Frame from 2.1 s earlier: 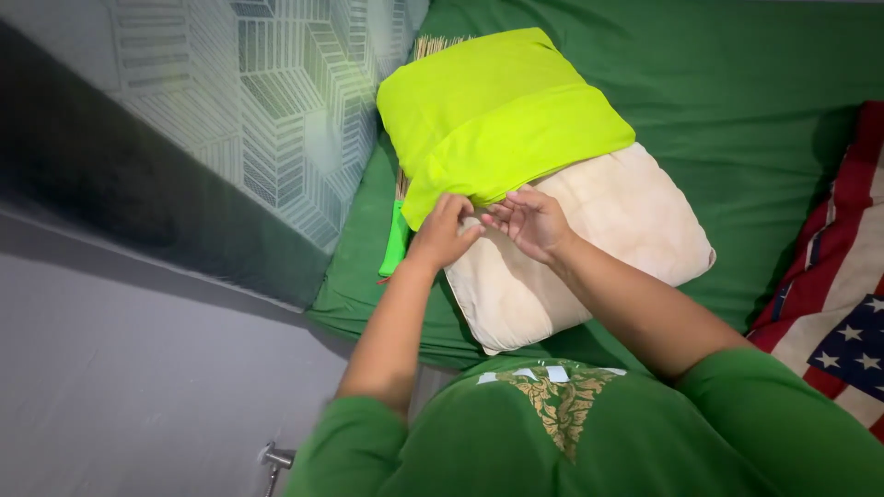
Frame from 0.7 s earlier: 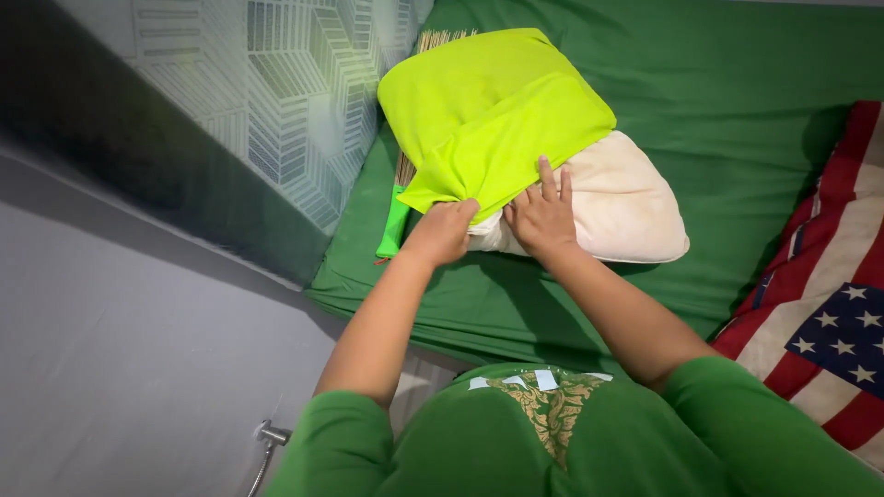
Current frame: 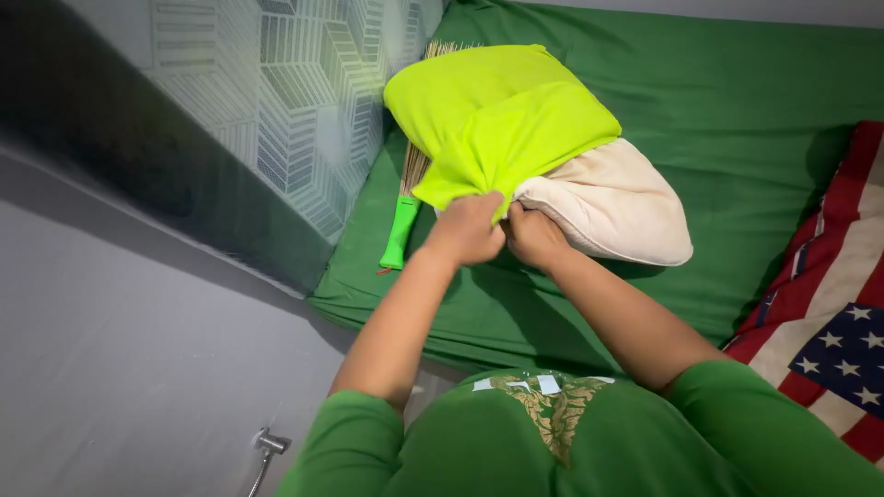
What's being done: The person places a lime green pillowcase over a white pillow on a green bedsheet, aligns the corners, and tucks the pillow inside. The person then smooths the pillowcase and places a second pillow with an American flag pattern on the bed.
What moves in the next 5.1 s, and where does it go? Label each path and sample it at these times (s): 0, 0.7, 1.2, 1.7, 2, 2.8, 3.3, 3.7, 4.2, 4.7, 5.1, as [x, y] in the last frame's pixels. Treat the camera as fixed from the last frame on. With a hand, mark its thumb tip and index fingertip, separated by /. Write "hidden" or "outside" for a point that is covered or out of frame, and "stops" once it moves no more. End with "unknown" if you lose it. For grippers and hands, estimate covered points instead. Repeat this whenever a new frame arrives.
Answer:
lime green pillowcase: [495, 121] [494, 133] [491, 136] [492, 76] [658, 27] [632, 114] [639, 102] [635, 107] [632, 101] [627, 107] [632, 120]
white pillow: [608, 204] [611, 213] [610, 213] [502, 186] [582, 140] [553, 224] [559, 222] [550, 232] [548, 234] [541, 221] [537, 228]
left hand: [498, 228]/[503, 205] [485, 304]/[484, 263] [477, 299]/[483, 259] [510, 235]/[470, 185] [580, 207]/[609, 144] [530, 325]/[552, 304] [573, 210]/[584, 200] [593, 189]/[599, 173] [605, 197]/[610, 191] [636, 265]/[648, 235] [646, 247]/[627, 221]
right hand: [505, 228]/[513, 214] [497, 267]/[505, 269] [510, 255]/[496, 232] [517, 157]/[550, 138] [641, 168]/[622, 161] [616, 310]/[623, 283] [616, 244]/[635, 230] [595, 241]/[610, 227] [614, 209]/[637, 208] [688, 219]/[704, 197] [684, 265]/[685, 264]

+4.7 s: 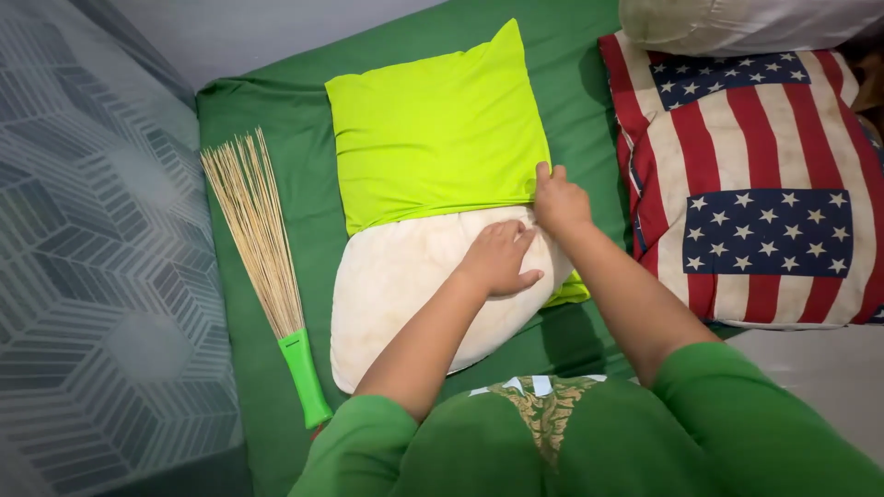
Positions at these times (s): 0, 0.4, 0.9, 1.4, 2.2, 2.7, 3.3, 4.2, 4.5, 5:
lime green pillowcase: [437, 131] [450, 146] [443, 145] [448, 152] [442, 158] [449, 161] [449, 169] [449, 129] [443, 136] [451, 142]
white pillow: [435, 283] [437, 294] [440, 285] [457, 301] [449, 303] [478, 306] [470, 312] [449, 247] [439, 254] [432, 250]
left hand: [539, 274]/[528, 237] [537, 260]/[504, 236] [397, 299]/[368, 264] [433, 313]/[418, 292] [364, 293]/[347, 277] [416, 287]/[416, 281] [353, 317]/[386, 319] [512, 306]/[505, 275] [506, 307]/[498, 291] [509, 310]/[487, 254]
right hand: [546, 196]/[544, 170] [568, 239]/[569, 238] [462, 227]/[460, 213] [385, 251]/[390, 245] [425, 266]/[425, 253] [367, 278]/[363, 279] [487, 379]/[440, 376] [484, 313]/[480, 290] [497, 281]/[488, 271] [519, 297]/[508, 286]

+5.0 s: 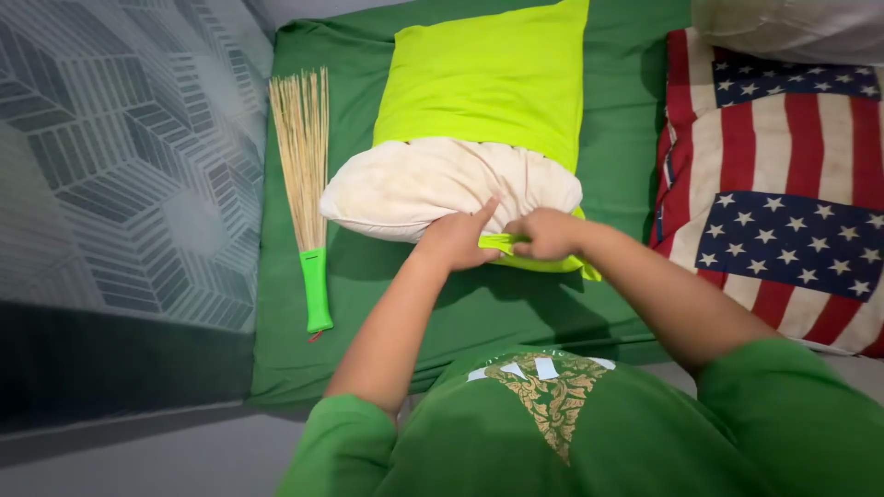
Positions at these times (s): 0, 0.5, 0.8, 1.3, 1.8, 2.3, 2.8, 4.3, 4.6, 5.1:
lime green pillowcase: [483, 90] [484, 99] [484, 113] [479, 121] [484, 133] [480, 134] [501, 115] [477, 151] stops
white pillow: [445, 186] [443, 207] [442, 230] [427, 239] [423, 245] [431, 244] [463, 192] [423, 194] stops
left hand: [502, 253]/[495, 202] [525, 229]/[540, 216] [525, 249]/[542, 236] [509, 268]/[517, 256] [493, 285]/[493, 276] [352, 281]/[336, 274] [418, 225]/[426, 220] [416, 223]/[397, 234] [398, 234]/[386, 245] [430, 211]/[406, 231]
right hand: [517, 250]/[510, 241] [525, 252]/[520, 243] [571, 261]/[555, 245] [524, 209]/[525, 217] [517, 240]/[527, 241] [492, 281]/[498, 268] [449, 209]/[431, 154] [441, 251]/[451, 259] [424, 238]/[430, 234] [417, 280]/[425, 235]

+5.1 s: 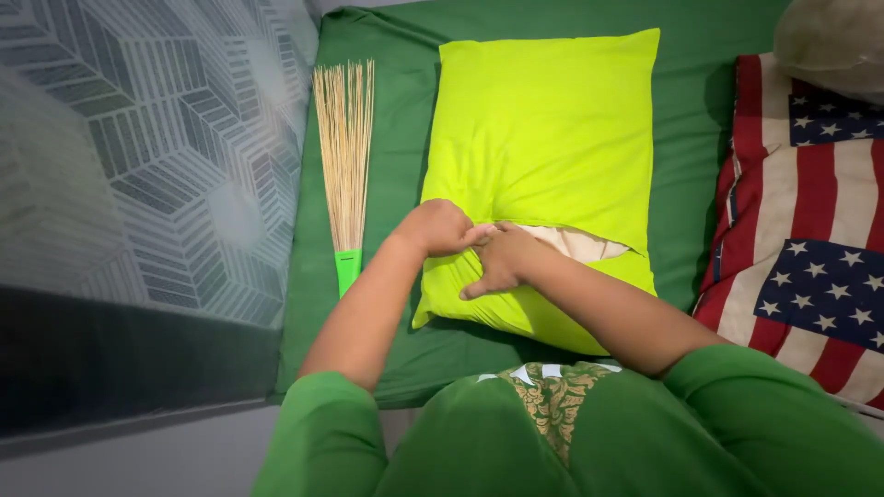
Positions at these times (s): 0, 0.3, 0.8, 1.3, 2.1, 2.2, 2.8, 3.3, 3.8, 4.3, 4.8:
lime green pillowcase: [541, 173] [540, 178] [546, 182] [550, 183] [549, 194] [547, 193] [552, 190] [750, 189] [813, 213] [770, 62] [744, 71]
white pillow: [559, 242] [559, 242] [559, 242] [559, 242] [559, 242] [559, 242] [567, 237] outside hidden hidden hidden
left hand: [484, 229]/[453, 245] [453, 233]/[425, 247] [483, 258]/[463, 252] [478, 261]/[471, 228] [466, 230]/[466, 231] [474, 241]/[479, 250] [450, 230]/[436, 190] [673, 329]/[719, 251] [581, 276]/[565, 261] [526, 179]/[511, 151] [632, 268]/[634, 253]
right hand: [462, 299]/[469, 249] [533, 288]/[539, 279] [566, 246]/[577, 225] [581, 222]/[596, 187] [561, 260]/[570, 266] [558, 258]/[569, 262] [574, 236]/[615, 215] [854, 154]/[818, 127] [805, 237]/[859, 214] [770, 154]/[817, 118] outside

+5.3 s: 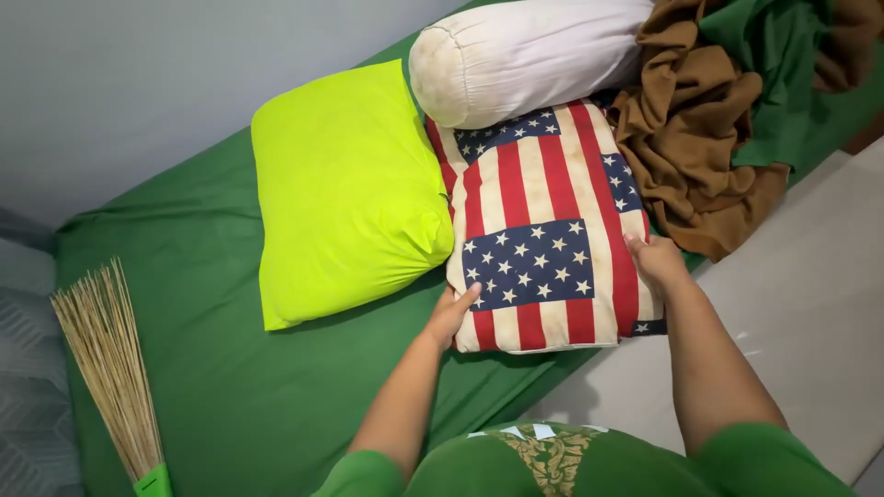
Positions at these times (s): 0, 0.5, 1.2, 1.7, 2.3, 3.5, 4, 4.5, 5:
American flag pillow: [546, 228] [501, 258] [458, 290] [422, 259] [415, 199] [502, 148] stops
dark green cloth cover: hidden hidden hidden hidden hidden [795, 14] [766, 82] [721, 102] [667, 163]
left hand: [491, 282]/[474, 271] [404, 278]/[409, 245] [325, 277]/[336, 270] [274, 346]/[258, 313] [375, 306]/[307, 302] [617, 214]/[591, 185] [616, 155]/[618, 144] [573, 120]/[568, 114] [635, 186]/[605, 153]
right hand: [610, 240]/[621, 248] [571, 275]/[569, 271] [549, 220]/[547, 208] [466, 251]/[463, 198] [505, 221]/[502, 180] [675, 55]/[656, 59] [700, 141]/[685, 116] [795, 42]/[768, 29] [771, 29]/[791, 0]

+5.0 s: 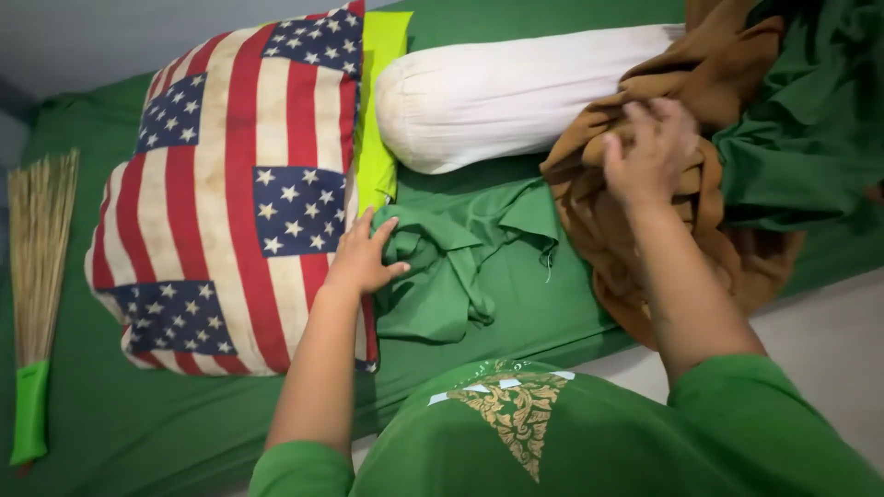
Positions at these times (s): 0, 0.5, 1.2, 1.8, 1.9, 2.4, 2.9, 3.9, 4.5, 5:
dark green cloth cover: [456, 255] [465, 292] [465, 292] [465, 292] [465, 292] [495, 263] [503, 215] [522, 133] stops
dark green cloth cover: [808, 131] [837, 84] [636, 146] [359, 224] [309, 233] [301, 258] [314, 253] [258, 273] [257, 232] [224, 241]
left hand: [406, 272]/[394, 223] [477, 268]/[480, 231] [416, 194]/[416, 185] [63, 277]/[60, 266] [8, 328]/[1, 307] [268, 308]/[216, 252] [207, 252]/[221, 244] [126, 323]/[149, 290] [101, 290]/[91, 269] outside
right hand: [626, 131]/[644, 104] [761, 86]/[773, 71] [493, 218]/[477, 185] [535, 137]/[520, 119] [488, 148]/[474, 107] [463, 218]/[491, 219] [514, 171]/[519, 147] [369, 211]/[374, 205] [327, 206]/[338, 119] [315, 238]/[297, 192]

